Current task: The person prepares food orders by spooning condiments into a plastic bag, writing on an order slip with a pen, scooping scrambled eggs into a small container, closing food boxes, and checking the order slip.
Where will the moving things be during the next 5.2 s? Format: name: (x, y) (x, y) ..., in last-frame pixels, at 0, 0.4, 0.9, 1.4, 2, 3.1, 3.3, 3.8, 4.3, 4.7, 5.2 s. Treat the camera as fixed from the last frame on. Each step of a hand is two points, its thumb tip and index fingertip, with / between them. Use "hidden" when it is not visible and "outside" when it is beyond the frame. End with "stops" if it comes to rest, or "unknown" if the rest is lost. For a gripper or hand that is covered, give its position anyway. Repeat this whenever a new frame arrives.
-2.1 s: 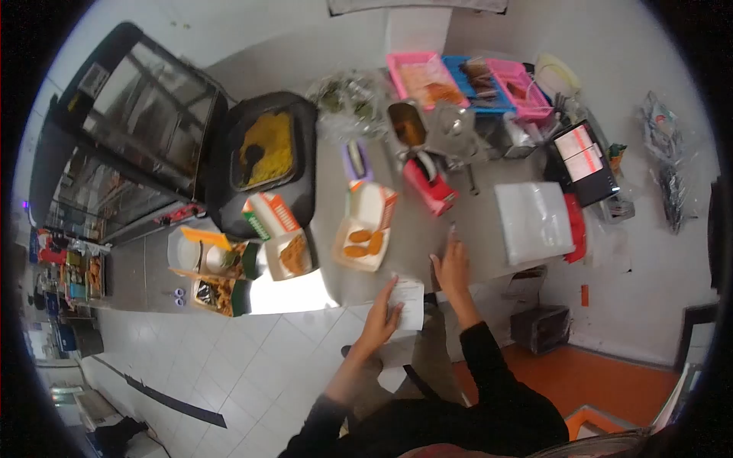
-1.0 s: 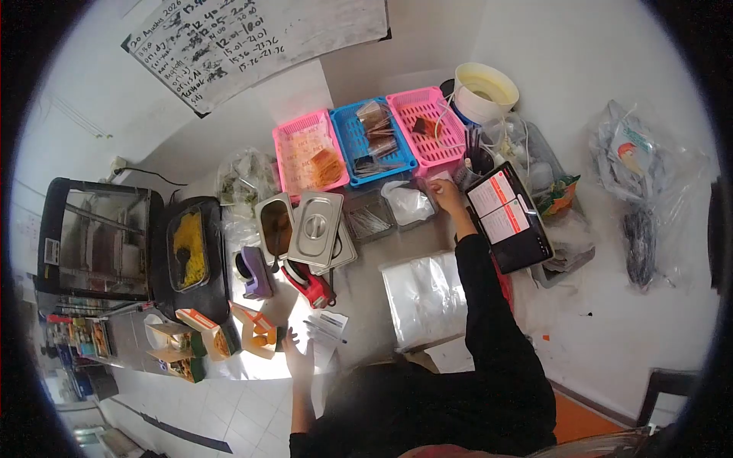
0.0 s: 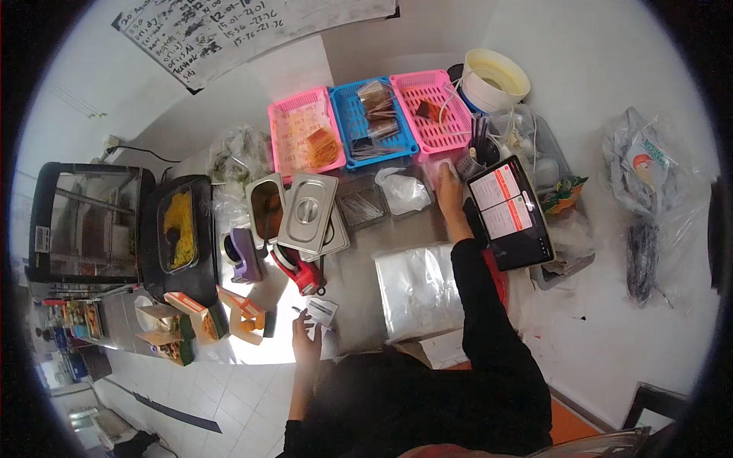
small clear plastic bag: hidden hidden (437, 175) (442, 180) (441, 183) (344, 242) (333, 272) (316, 315) (325, 314) (321, 331) (310, 338)
steel pan lid: (308, 212) (308, 212) (308, 212) (308, 212) (310, 205) (267, 199) (259, 198) stops
left hand: (318, 325)/(306, 309) (323, 328)/(312, 313) (324, 331)/(313, 316) (312, 309)/(305, 300) (303, 215)/(295, 214) (270, 207)/(257, 209) (318, 272)/(316, 260) (315, 324)/(318, 323) (314, 314)/(310, 311) (314, 325)/(314, 321) (303, 327)/(297, 331)
right hand: (441, 178)/(440, 169) (438, 178)/(439, 176) (438, 183)/(442, 177) (445, 189)/(446, 186) (445, 187)/(448, 186) (352, 240)/(351, 220) (334, 265)/(326, 238) (321, 317)/(326, 320) (335, 308)/(336, 309) (330, 319)/(330, 327) (320, 347)/(327, 344)

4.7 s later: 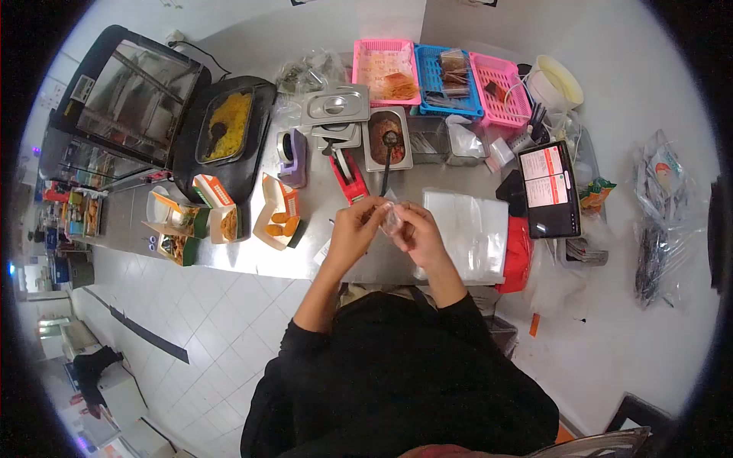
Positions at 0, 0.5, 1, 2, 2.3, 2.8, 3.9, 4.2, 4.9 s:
small clear plastic bag: (389, 216) (382, 215) (402, 194) (360, 190) (369, 184) (365, 181) (368, 153) (378, 140) (377, 140)
black long-handled spoon: (387, 164) (387, 164) (387, 164) (395, 136) (400, 136) (414, 144) (430, 111) (424, 109) (408, 110)
left hand: (388, 204)/(386, 204) (377, 203)/(368, 206) (392, 204)/(395, 185) (358, 182)/(365, 182) (378, 185)/(374, 177) (375, 179)/(373, 173) (362, 149)/(364, 146) (369, 135)/(370, 131) (369, 131)/(375, 126)
right hand: (401, 206)/(398, 216) (393, 222)/(399, 224) (406, 189)/(418, 174) (396, 139)/(393, 139) (396, 140)/(392, 140) (429, 137)/(421, 136) (446, 102)/(444, 103) (436, 97)/(435, 97) (408, 111)/(409, 103)

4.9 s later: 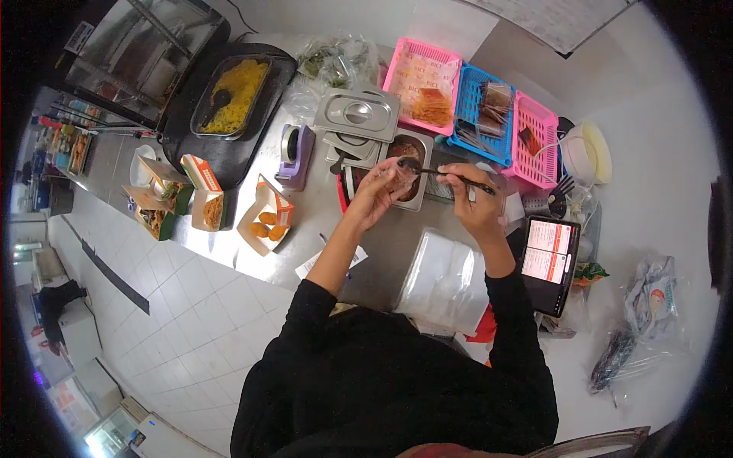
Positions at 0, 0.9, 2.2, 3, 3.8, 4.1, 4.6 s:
small clear plastic bag: (397, 180) (390, 172) (393, 179) (261, 240) (162, 269) (149, 262) (134, 190)
black long-handled spoon: (448, 175) (456, 179) (383, 205) stops
left hand: (391, 169)/(399, 160) (381, 168)/(385, 161) (386, 187)/(382, 174) (253, 255)/(236, 242) (161, 269)/(162, 265) (144, 264)/(144, 261) (148, 259)/(150, 259)
right hand: (448, 178)/(453, 171) (470, 187)/(474, 180) (407, 184)/(402, 182) (267, 248)/(265, 223) (166, 268)/(165, 264) (153, 257)/(155, 255) (141, 203)/(135, 191)

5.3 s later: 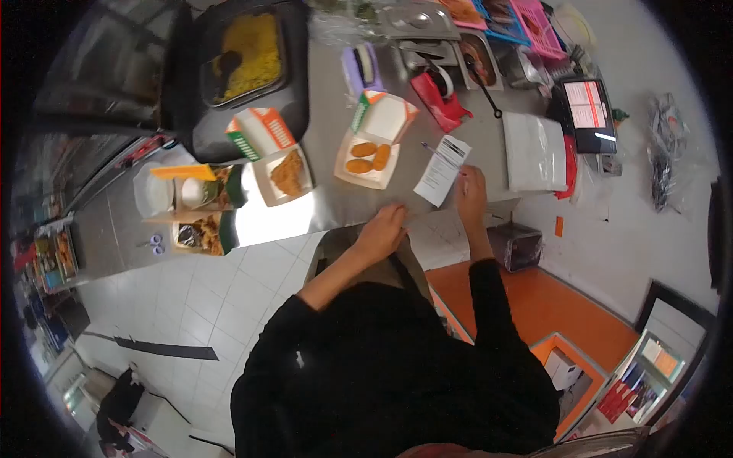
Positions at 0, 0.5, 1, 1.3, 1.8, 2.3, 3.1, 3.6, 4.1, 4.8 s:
purple ballpoint pen: (443, 159) (472, 177) (453, 185) (459, 190) (457, 201) (461, 200) (466, 184) (463, 185) (472, 185) (467, 181)
left hand: (406, 230)/(407, 210) (438, 200)/(445, 187) (441, 195)/(440, 184) stops
right hand: (460, 176)/(462, 166) (478, 161)/(472, 150) (443, 165)/(444, 159) (450, 168)/(451, 163) (449, 175)/(451, 170) (456, 175)/(454, 170) (453, 168)/(452, 167) (451, 167)/(450, 164) (458, 170)/(457, 168) (452, 170)/(450, 165)

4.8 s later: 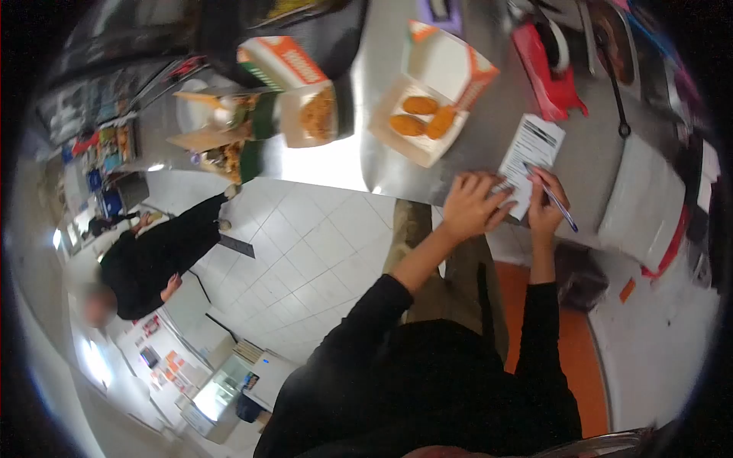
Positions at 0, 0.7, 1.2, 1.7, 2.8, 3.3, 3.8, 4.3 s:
white printed order slip: (529, 161) (528, 161) (525, 165) (532, 165) (529, 171) (532, 165) (537, 168) (500, 163)
purple ballpoint pen: (552, 198) (531, 206) (570, 208) (581, 215) (518, 230) (585, 175) (568, 165) (577, 144)
left hand: (509, 206)/(510, 190) (508, 202)/(507, 191) (506, 200)/(504, 186) (514, 198)/(528, 163) (512, 197)/(522, 160) (517, 193)/(517, 150) (533, 195)/(515, 149) (504, 192)/(480, 162)
right hand: (535, 177)/(535, 170) (519, 181)/(522, 177) (566, 189)/(565, 179) (577, 189)/(568, 179) (519, 196)/(512, 191) (595, 153)/(599, 141) (581, 158)/(574, 137) (585, 143)/(576, 125)

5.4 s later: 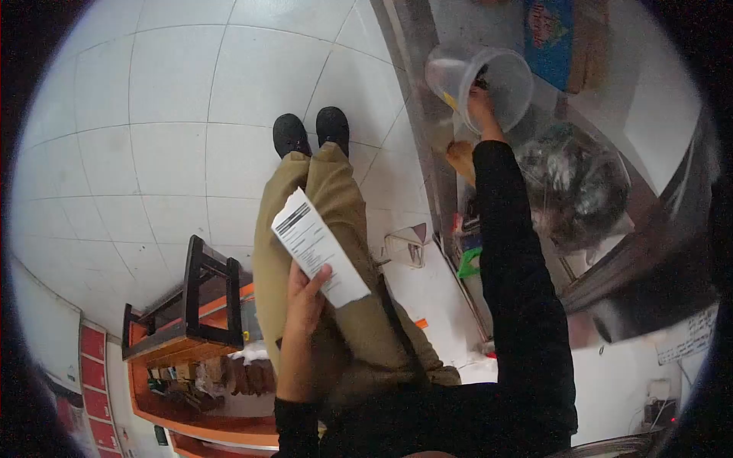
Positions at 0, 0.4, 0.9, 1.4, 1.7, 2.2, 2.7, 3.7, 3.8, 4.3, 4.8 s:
white printed order slip: (318, 247) (336, 248) (329, 262) (343, 252) (387, 447) outside outside outside outside hidden hidden
strip of orange sauce sachets: (479, 85) (485, 88) (525, 102) (372, 288) (297, 413) hidden outside outside outside hidden hidden
left hand: (329, 268)/(316, 247) (343, 267)/(329, 240) (320, 227)/(342, 245) (314, 223)/(350, 205) (366, 430)/(309, 399) unknown
right hand: (465, 86)/(469, 89) (511, 95)/(506, 95) (565, 161)/(561, 141) (432, 329)/(405, 315) (345, 449)/(307, 395) unknown

